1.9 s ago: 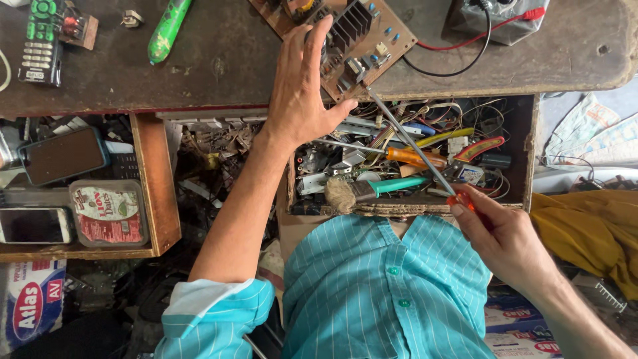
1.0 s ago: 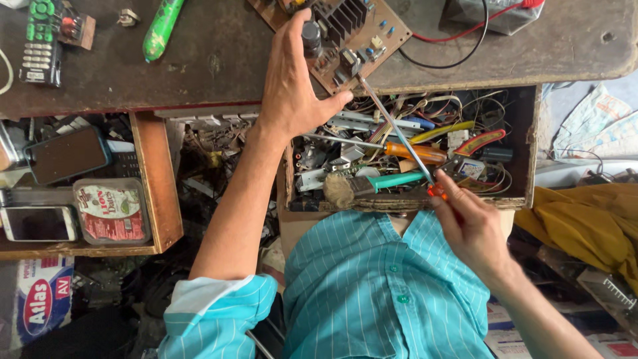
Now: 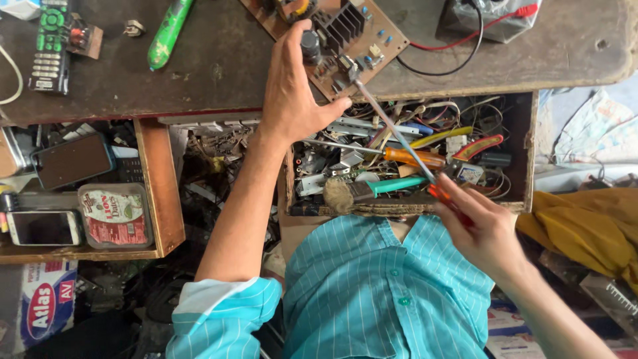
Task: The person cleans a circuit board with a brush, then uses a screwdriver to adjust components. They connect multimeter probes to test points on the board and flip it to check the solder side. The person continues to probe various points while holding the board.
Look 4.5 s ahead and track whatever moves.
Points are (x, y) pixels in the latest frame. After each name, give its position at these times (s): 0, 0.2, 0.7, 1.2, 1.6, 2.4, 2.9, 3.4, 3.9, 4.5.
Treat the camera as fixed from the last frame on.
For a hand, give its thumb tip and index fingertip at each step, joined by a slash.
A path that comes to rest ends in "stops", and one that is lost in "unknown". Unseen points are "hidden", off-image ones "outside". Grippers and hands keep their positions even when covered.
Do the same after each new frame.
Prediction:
long screwdriver with red handle: (415, 160) (414, 157) (439, 45) (525, 170) (418, 175) stops
brown circuit board with heatsinks: (325, 25) (325, 25) (319, 19) (320, 19) (321, 18) (318, 8) stops
small black switch with metal pins: (348, 66) (348, 66) (348, 66) (348, 66) (360, 62) (383, 54) (407, 36) (416, 23) outside outside
left hand: (346, 98)/(303, 23) (345, 98)/(304, 23) (349, 97)/(308, 21) (345, 100)/(297, 14) (298, 61)/(329, 58) (356, 67)/(354, 35) (361, 47)/outside (377, 39)/outside (370, 5)/outside outside
right hand: (443, 206)/(445, 174) (438, 203)/(438, 169) (481, 55)/(471, 22) (540, 135)/(544, 88) (469, 160)/(477, 140) (466, 151)/(473, 143) (463, 152)/(471, 141) (460, 153)/(466, 142) stops

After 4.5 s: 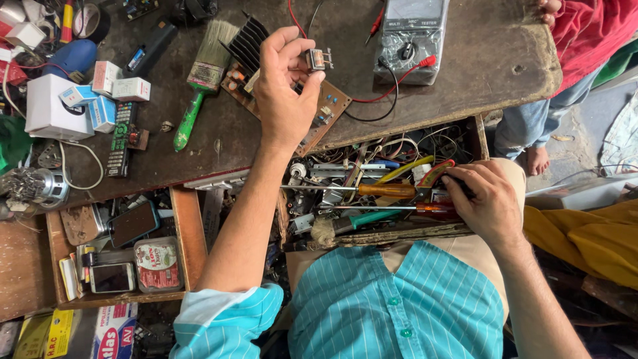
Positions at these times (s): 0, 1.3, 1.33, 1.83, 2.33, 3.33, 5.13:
small black switch with metal pins: (318, 60) (424, 33) (421, 31) (342, 110) (143, 144) (440, 22) hidden
small metal and black switch: (166, 127) (166, 127) (166, 127) (166, 127) (166, 127) (425, 40) hidden
left hand: (322, 71)/(295, 31) (423, 50)/(414, 7) (422, 46)/(416, 5) (337, 117)/(339, 90) (124, 130)/(139, 124) outside (175, 121)/(178, 134)
right hand: (447, 180)/(450, 169) (442, 181)/(444, 169) (443, 181)/(444, 168) (475, 170)/(477, 165) (513, 165)/(514, 160) (457, 182)/(459, 173) (512, 167)/(513, 161)

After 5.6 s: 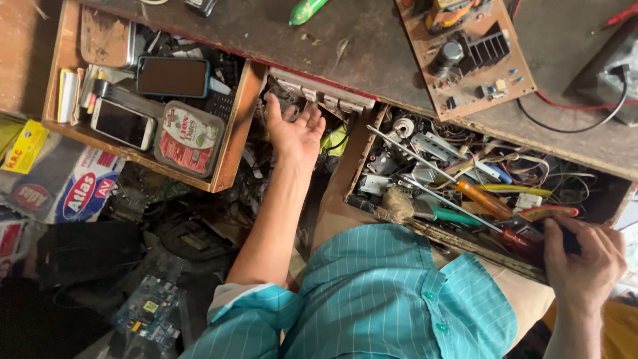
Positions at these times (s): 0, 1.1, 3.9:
paintbrush with green handle: (308, 9) outside (238, 11)
left hand: (269, 96)/(294, 105) outside (558, 297)/(589, 262)

